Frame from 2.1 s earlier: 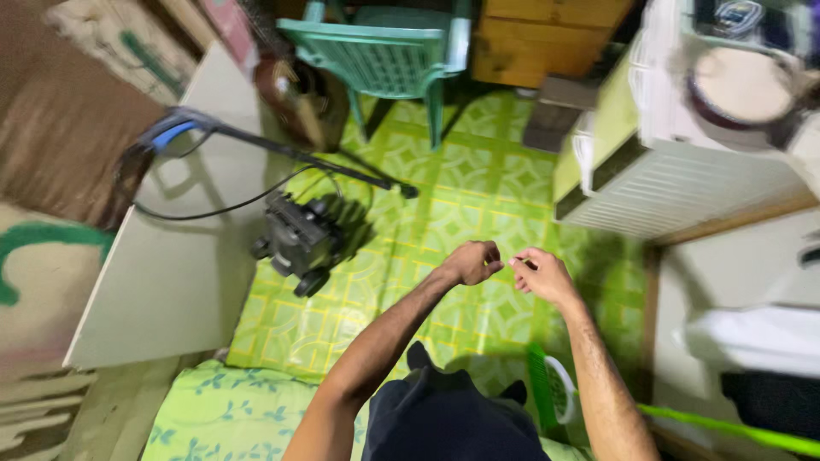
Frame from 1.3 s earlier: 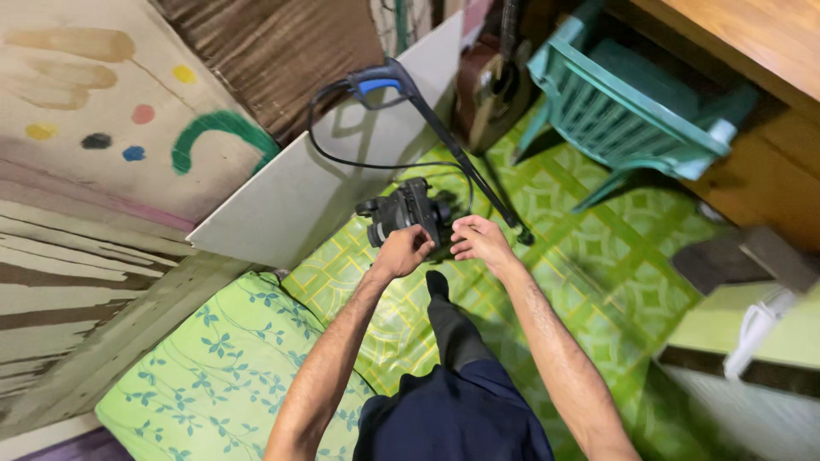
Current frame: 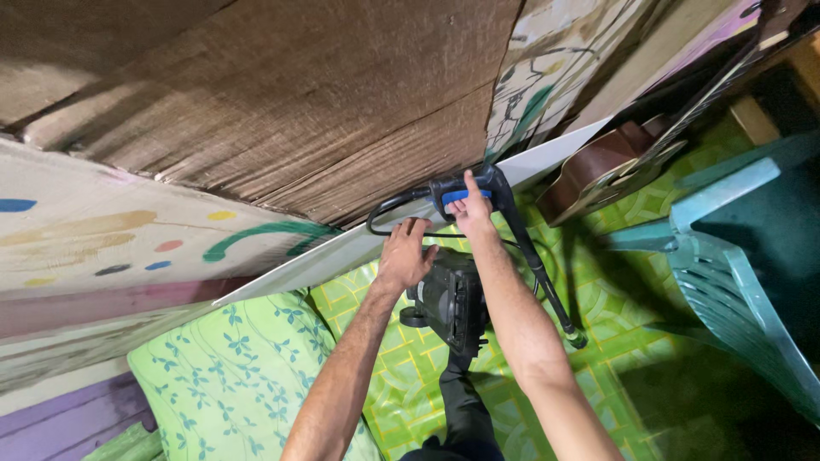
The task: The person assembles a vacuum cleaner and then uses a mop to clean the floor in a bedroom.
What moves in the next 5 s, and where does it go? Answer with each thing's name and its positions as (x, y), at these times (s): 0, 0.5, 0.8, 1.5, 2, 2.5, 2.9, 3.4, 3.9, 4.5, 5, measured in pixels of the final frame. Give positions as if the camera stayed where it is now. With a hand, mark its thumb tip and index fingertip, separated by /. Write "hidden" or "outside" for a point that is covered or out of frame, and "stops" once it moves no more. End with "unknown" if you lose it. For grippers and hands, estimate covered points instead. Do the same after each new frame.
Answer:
black and blue spray gun wand with hose: (504, 200) (531, 232) (565, 291) (609, 450) outside outside outside outside outside outside outside
left hand: (434, 249)/(428, 223) (436, 272)/(432, 237) (458, 336)/(451, 314) outside outside outside outside outside outside outside outside
right hand: (469, 171)/(465, 183) (490, 214)/(493, 217) (536, 289)/(531, 291) outside outside outside outside outside outside outside outside

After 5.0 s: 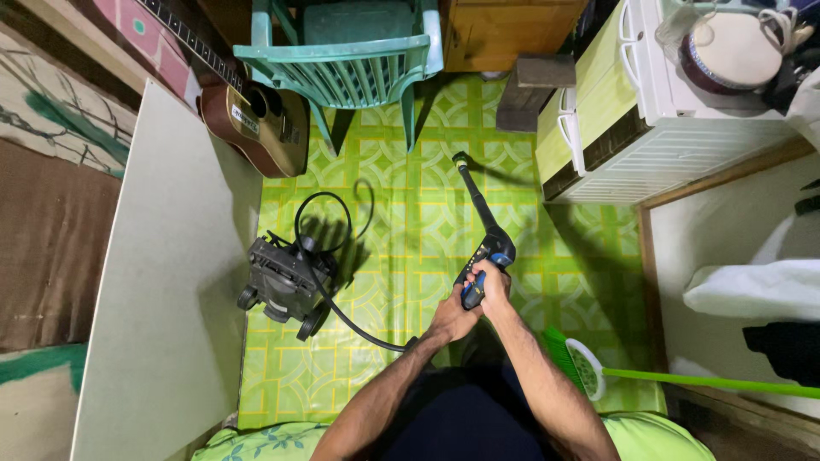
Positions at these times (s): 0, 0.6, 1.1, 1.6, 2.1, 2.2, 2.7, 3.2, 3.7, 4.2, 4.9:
black and blue spray gun wand with hose: (496, 243) (512, 168) (510, 112) (505, 75) (497, 90) (497, 86) (502, 113) (510, 151) (531, 125) (562, 74) (559, 76)
left hand: (484, 308)/(463, 288) (503, 228)/(481, 215) (505, 170)/(482, 166) (508, 129)/(485, 126) (498, 151)/(474, 146) (501, 148)/(477, 144) (499, 178)/(480, 170) (508, 214)/(493, 206) (532, 191)/(512, 185) (574, 137)/(555, 136) (574, 139)/(556, 139)
right hand: (478, 263)/(479, 268) (494, 191)/(495, 194) (493, 132)/(493, 138) (489, 96)/(490, 101) (484, 104)/(487, 109) (484, 101)/(487, 106) (489, 128)/(489, 132) (496, 166)/(496, 171) (518, 139)/(518, 144) (549, 92)/(549, 97) (543, 98)/(545, 103)

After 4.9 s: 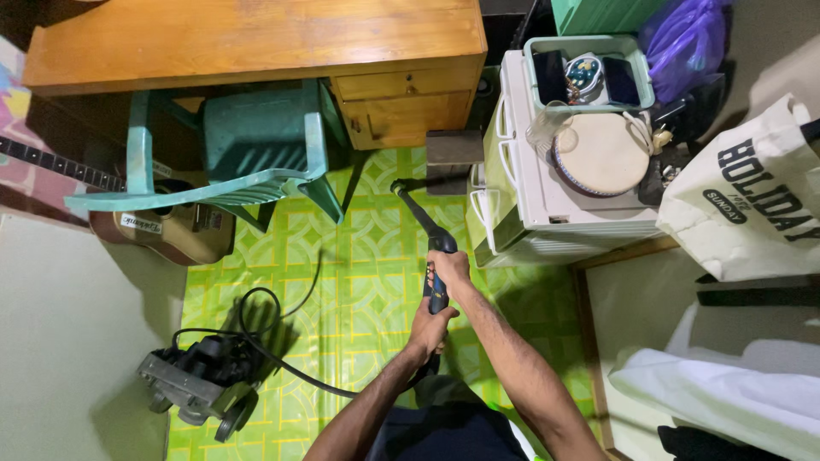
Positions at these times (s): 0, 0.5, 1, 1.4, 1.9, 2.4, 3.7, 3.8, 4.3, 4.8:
black and blue spray gun wand with hose: (439, 239) (439, 305) (400, 396) (366, 442) (358, 380) (367, 302) (355, 417) (352, 438) outside (432, 435)
left hand: (455, 312)/(443, 304) (446, 385)/(430, 365) outside outside (382, 459)/(370, 439) (391, 371)/(376, 357) outside outside outside outside
right hand: (429, 257)/(431, 262) (427, 321)/(428, 325) (388, 418)/(391, 417) outside (350, 403)/(353, 405) (359, 322)/(362, 327) (345, 432)/(353, 433) (341, 456)/(350, 456) outside (421, 443)/(423, 441)

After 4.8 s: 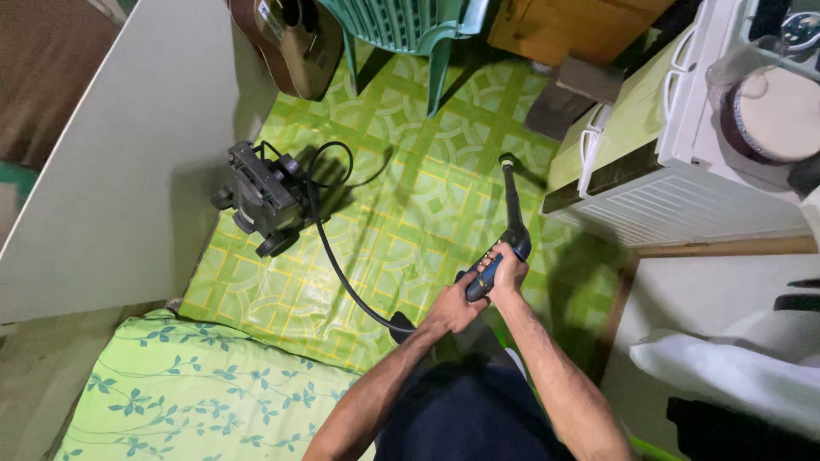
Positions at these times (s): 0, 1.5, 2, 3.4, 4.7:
black and blue spray gun wand with hose: (515, 238) (540, 233) (468, 282) (470, 251) (441, 218)
left hand: (485, 303)/(473, 272) (505, 292)/(498, 265) (431, 341)/(428, 314) (446, 317)/(440, 293) (430, 284)/(421, 271)
right hand: (496, 246)/(497, 246) (519, 238)/(517, 245) (446, 285)/(447, 292) (452, 257)/(452, 265) (420, 228)/(424, 236)

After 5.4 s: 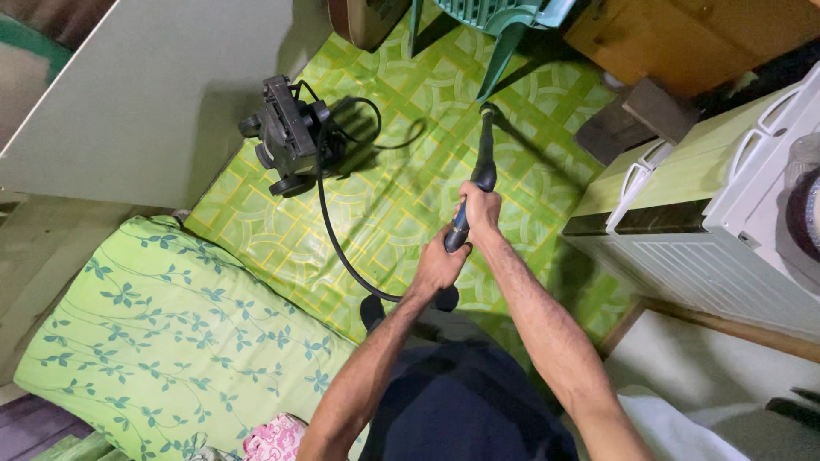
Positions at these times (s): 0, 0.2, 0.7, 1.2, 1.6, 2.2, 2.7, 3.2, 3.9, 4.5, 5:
black and blue spray gun wand with hose: (483, 175) (508, 168) (574, 165) (627, 182) (630, 192) (578, 137) (556, 82) (557, 50) (526, 102) (495, 195) (475, 246)
left hand: (468, 247)/(451, 223) (489, 242)/(473, 216) (545, 236)/(532, 215) (585, 246)/(572, 219) (587, 252)/(579, 228) (545, 200)/(535, 185) (526, 147)/(517, 141) (530, 116)/(517, 111) (504, 170)/(490, 152) (474, 266)/(462, 239) (455, 316)/(439, 284)
right hand: (462, 187)/(465, 196) (485, 182)/(487, 189) (551, 173)/(550, 182) (600, 186)/(598, 194) (600, 194)/(601, 203) (550, 143)/(549, 154) (528, 90)/(529, 102) (530, 62)/(530, 74) (503, 114)/(504, 124) (473, 204)/(476, 212) (455, 252)/(457, 258)

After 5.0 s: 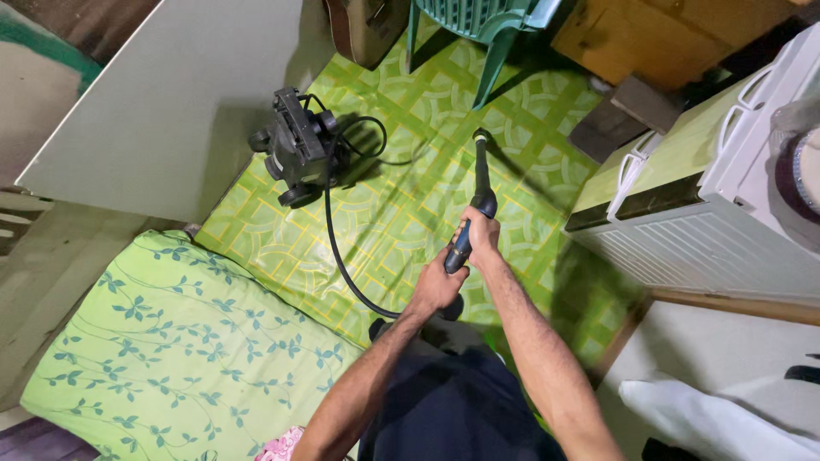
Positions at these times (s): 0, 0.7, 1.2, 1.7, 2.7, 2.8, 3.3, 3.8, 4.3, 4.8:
black and blue spray gun wand with hose: (483, 204) (393, 259) (333, 275) (347, 250) (424, 160) (429, 157) (438, 169) (405, 198) (371, 246) (369, 271)
left hand: (466, 271)/(449, 244) (371, 331)/(365, 303) (314, 353)/(308, 325) (332, 322)/(323, 293) (416, 228)/(404, 209) (422, 223)/(408, 203) (431, 233)/(418, 214) (395, 265)/(382, 244) (356, 315)/(348, 288) (348, 340)/(342, 310)
right hand: (464, 212)/(466, 219) (377, 268)/(379, 273) (317, 286)/(321, 293) (335, 259)/(340, 267) (407, 174)/(412, 182) (413, 169)/(416, 176) (419, 181)/(423, 189) (386, 210)/(390, 216) (354, 254)/(357, 261) (353, 278)/(355, 285)

